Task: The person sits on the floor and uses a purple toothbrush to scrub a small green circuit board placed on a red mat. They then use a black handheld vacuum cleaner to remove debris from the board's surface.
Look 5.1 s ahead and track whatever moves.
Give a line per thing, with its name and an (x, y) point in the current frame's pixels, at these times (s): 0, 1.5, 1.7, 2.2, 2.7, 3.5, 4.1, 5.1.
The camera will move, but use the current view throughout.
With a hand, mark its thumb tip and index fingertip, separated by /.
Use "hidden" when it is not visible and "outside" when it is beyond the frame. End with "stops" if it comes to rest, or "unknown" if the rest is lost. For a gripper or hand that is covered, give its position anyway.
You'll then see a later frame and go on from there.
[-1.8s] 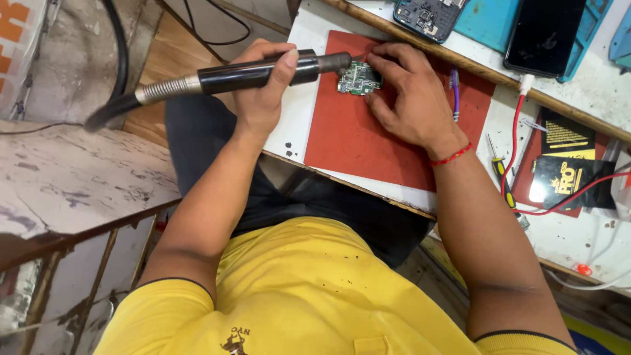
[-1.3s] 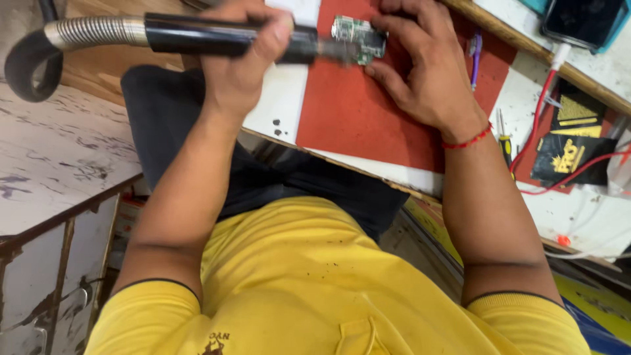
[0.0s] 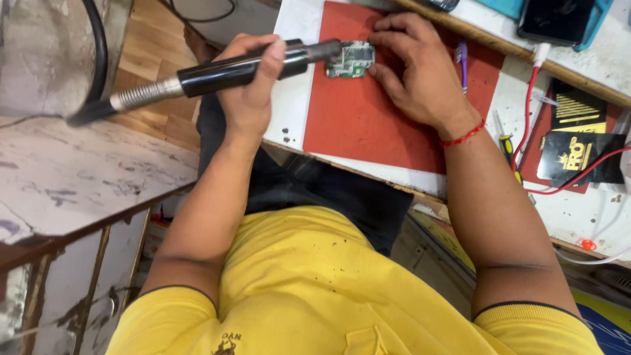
black hot air gun with hose: (237, 72) (235, 73) (230, 70) (226, 67) (236, 73) (238, 80) (241, 85) (233, 78)
left hand: (280, 50)/(280, 46) (285, 62)/(279, 48) (283, 56)/(277, 46) (275, 49)/(269, 42) (286, 58)/(279, 49) (285, 59)/(278, 52) (287, 66)/(279, 55) (281, 63)/(276, 56)
right hand: (373, 72)/(373, 40) (365, 67)/(366, 37) (365, 67)/(366, 38) (361, 66)/(360, 35) (364, 67)/(361, 34) (362, 67)/(359, 36) (361, 67)/(358, 37) (357, 67)/(357, 42)

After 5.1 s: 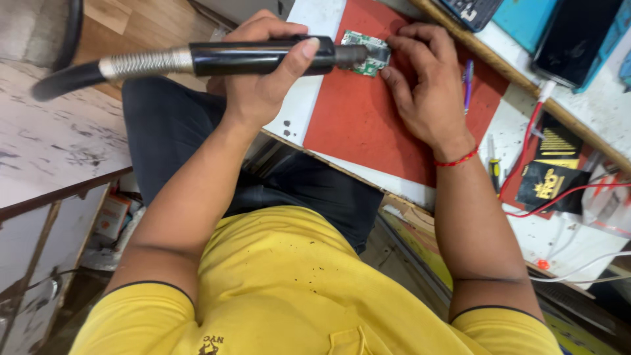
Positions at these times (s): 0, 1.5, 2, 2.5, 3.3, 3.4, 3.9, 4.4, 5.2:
black hot air gun with hose: (254, 57) (254, 61) (250, 46) (250, 52) (261, 60) (253, 54) (256, 55) (262, 70) (260, 56)
left hand: (316, 53)/(307, 41) (308, 44)/(297, 30) (313, 40)/(303, 27) (313, 51)/(303, 37) (319, 50)/(305, 33) (317, 54)/(305, 37) (317, 52)/(307, 35) (322, 67)/(311, 42) (315, 47)/(302, 27)

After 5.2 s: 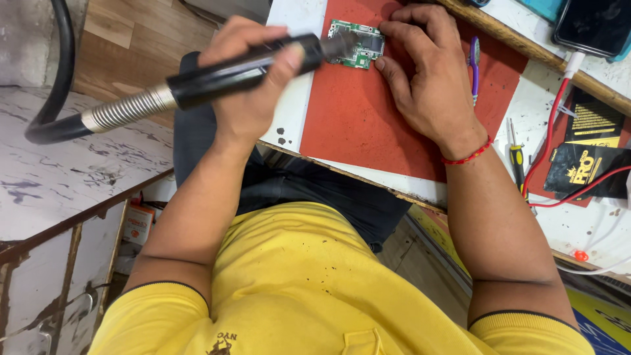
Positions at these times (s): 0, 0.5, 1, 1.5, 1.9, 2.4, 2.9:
black hot air gun with hose: (242, 72) (239, 72) (234, 61) (229, 58) (243, 71) (239, 65) (232, 62)

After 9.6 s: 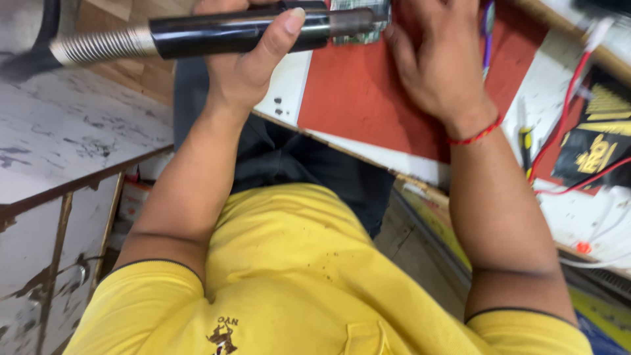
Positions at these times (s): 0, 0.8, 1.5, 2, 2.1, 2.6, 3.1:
black hot air gun with hose: (235, 33) (237, 45) (231, 39) (222, 38) (223, 44) (228, 41) (232, 26)
left hand: (291, 14)/(281, 13) (298, 24)/(289, 11) (292, 19)/(281, 6) (295, 31)/(282, 9) (290, 25)/(279, 9) (285, 29)/(276, 10) (288, 23)/(280, 6)
right hand: (395, 35)/(400, 6) (386, 39)/(387, 5) (386, 39)/(384, 5) (386, 35)/(385, 3) (385, 35)/(383, 4) (378, 37)/(380, 6) (385, 39)/(389, 7)

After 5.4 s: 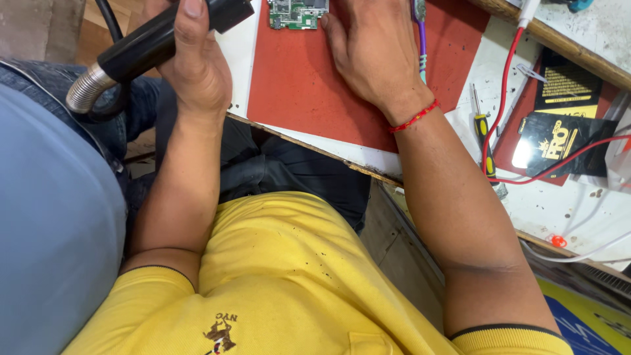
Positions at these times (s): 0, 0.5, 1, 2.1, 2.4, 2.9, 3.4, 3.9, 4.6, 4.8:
black hot air gun with hose: (168, 37) (168, 35) (168, 34) (177, 42) (168, 33) (175, 40) (184, 43) (184, 57) stops
left hand: (188, 13)/outside (203, 15)/(198, 7) (195, 13)/(198, 15) (222, 25)/(221, 11) (221, 15)/(219, 6) (216, 12)/(220, 10) (224, 24)/(225, 14) (233, 44)/(234, 29) (230, 41)/(231, 26) (236, 40)/(232, 25)

